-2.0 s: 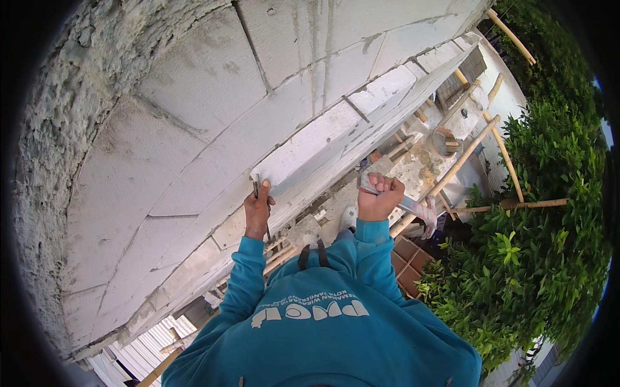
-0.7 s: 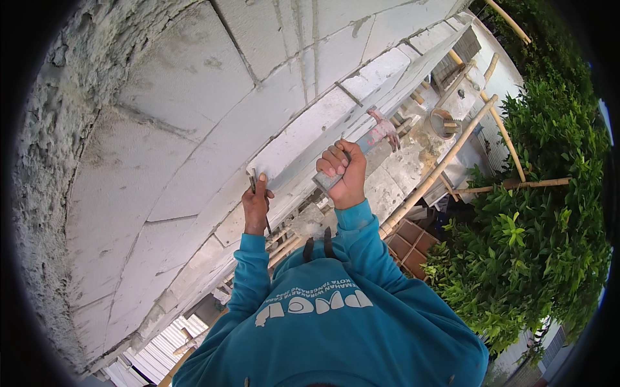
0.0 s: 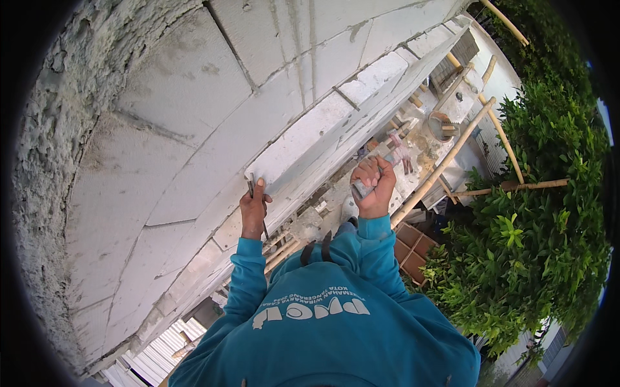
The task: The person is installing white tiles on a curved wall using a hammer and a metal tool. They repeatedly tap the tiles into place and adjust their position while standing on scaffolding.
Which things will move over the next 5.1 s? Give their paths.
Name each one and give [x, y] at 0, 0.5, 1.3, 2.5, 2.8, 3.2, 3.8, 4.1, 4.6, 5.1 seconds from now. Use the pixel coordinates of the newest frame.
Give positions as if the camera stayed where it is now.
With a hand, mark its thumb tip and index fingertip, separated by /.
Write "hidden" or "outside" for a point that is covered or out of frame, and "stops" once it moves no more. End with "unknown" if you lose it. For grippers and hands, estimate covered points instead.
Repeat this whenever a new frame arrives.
claw hammer with metal handle: [387, 165] [358, 149] [429, 214] [422, 202] [367, 157] [365, 155] [351, 147] [372, 175] [343, 168] [349, 165]
bunch of thin metal rods: [255, 198] [254, 198] [253, 200] [254, 198] [252, 196] [254, 192] [255, 193] [255, 191] [265, 186] [275, 183]
left hand: [262, 180]/[267, 199] [260, 177]/[264, 196] [262, 186]/[268, 205] [264, 183]/[268, 203] [261, 180]/[267, 201] [264, 180]/[269, 201] [266, 180]/[270, 202] [265, 179]/[271, 199] [271, 177]/[276, 184] [274, 175]/[277, 178]
right hand: [380, 157]/[381, 170] [347, 148]/[350, 161] [425, 190]/[422, 199] [411, 172]/[408, 182] [365, 155]/[368, 167] [359, 150]/[357, 159] [344, 142]/[345, 152] [360, 168]/[363, 177] [335, 190]/[337, 196] [348, 182]/[349, 191]

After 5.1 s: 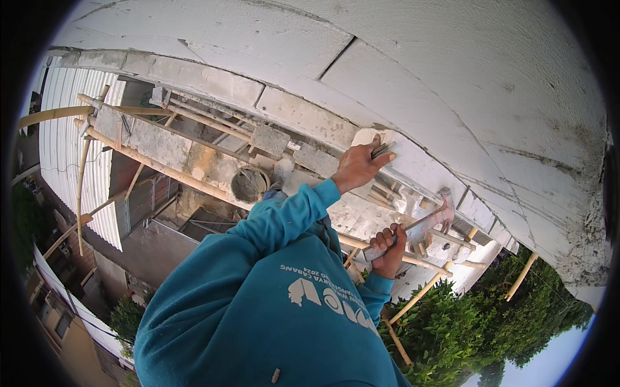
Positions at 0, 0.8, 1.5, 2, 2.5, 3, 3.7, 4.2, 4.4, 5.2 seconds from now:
claw hammer with metal handle: [418, 223] [424, 214] [422, 208] [413, 196] [422, 217] [395, 267] [391, 254] [386, 256] [376, 245] hidden
bunch of thin metal rods: [378, 152] [373, 145] [348, 137] [433, 175] [460, 188] [478, 203] [476, 196] stops
left hand: [393, 156]/[378, 149] [391, 153]/[373, 148] [358, 143]/[348, 138] [422, 173]/[435, 160] [449, 181]/[459, 178] [467, 195]/[480, 195] [461, 193]/[465, 192] [438, 186]/[447, 176] [422, 166]/[428, 157] [413, 161]/[421, 157]
right hand: [402, 226]/[394, 229] [402, 218]/[398, 222] [396, 214]/[392, 219] [387, 210]/[381, 213] [399, 226]/[391, 227] [379, 263]/[373, 263] [373, 254]/[367, 254] [367, 256]/[363, 256] [356, 251]/[351, 252] [289, 264]/[287, 269]

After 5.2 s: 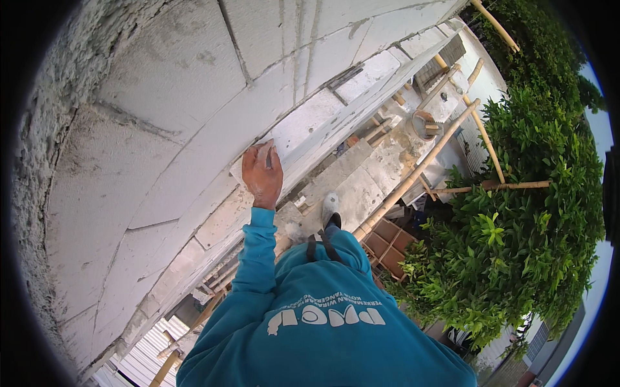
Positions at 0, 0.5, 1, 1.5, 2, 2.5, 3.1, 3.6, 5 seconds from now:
claw hammer with metal handle: hidden hidden hidden hidden hidden hidden [324, 196] [254, 253] [373, 295]
left hand: [272, 151]/[271, 142] [284, 148]/[280, 140] [287, 138]/[285, 141] [282, 131]/[282, 136] [283, 133]/[281, 136] [284, 131]/[279, 131] [252, 193]/[249, 189] [257, 264]/[270, 254] [370, 289]/[377, 282]
right hand: [363, 277]/[367, 282] [374, 242]/[381, 243] [379, 216]/[385, 213] [378, 198]/[383, 193] [369, 189]/[373, 182] [354, 187]/[356, 179] [343, 195]/[341, 185] [285, 245]/[276, 238] [241, 204]/[228, 194]

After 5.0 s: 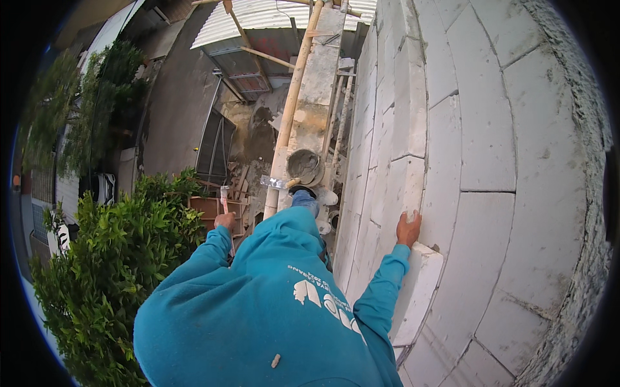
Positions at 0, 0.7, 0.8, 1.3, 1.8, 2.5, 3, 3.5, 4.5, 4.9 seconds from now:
claw hammer with metal handle: [226, 208] [268, 163] [283, 154] [339, 204] [373, 229] [407, 123] [420, 112] [420, 111] [415, 108] [410, 105]
left hand: [234, 212]/[232, 220] [274, 175]/[267, 183] [293, 165]/[286, 176] [311, 195]/[303, 201] [251, 172]/[252, 179] [280, 113]/[276, 119] [249, 111]/[248, 118] [271, 59]/[273, 66] outside outside
right hand: [404, 213]/[416, 210] [334, 202]/[338, 197] [307, 203]/[315, 193] [328, 228]/[333, 226] [357, 247]/[360, 247] [392, 138]/[397, 141] [405, 118]/[406, 122] [408, 120]/[408, 124] [404, 111]/[409, 121] [396, 107]/[403, 117]

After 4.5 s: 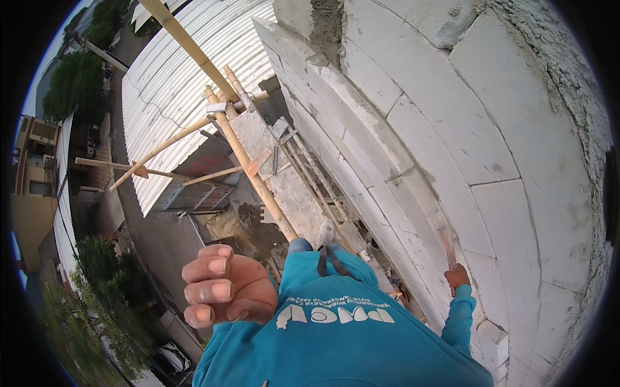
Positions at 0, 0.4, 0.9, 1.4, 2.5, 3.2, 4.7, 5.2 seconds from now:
claw hammer with metal handle: [451, 255] [446, 255] [441, 254] [440, 250] [307, 281] [342, 290] hidden [311, 280]
left hand: [244, 308]/[202, 307] outside [223, 354]/[181, 373] [150, 203]/[102, 191] [212, 183]/[175, 159] unknown
right hand: [449, 276]/[453, 272] [441, 276]/[447, 271] [433, 276]/[441, 273] [426, 269]/[430, 269] [295, 272]/[290, 278] [329, 287]/[326, 290] [297, 274]/[291, 278] [295, 273]/[289, 277]

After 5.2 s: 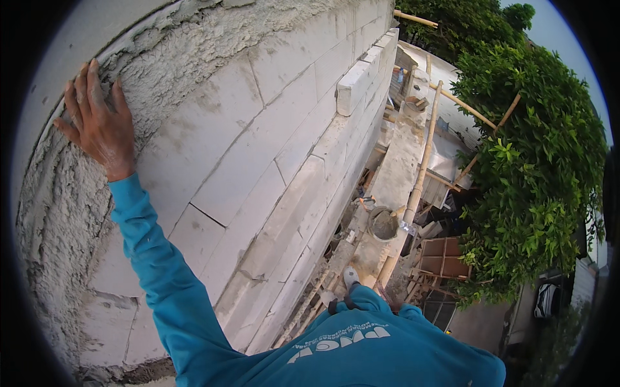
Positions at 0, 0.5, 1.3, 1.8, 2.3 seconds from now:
claw hammer with metal handle: [384, 293] [383, 300] [383, 302] [383, 306] hidden

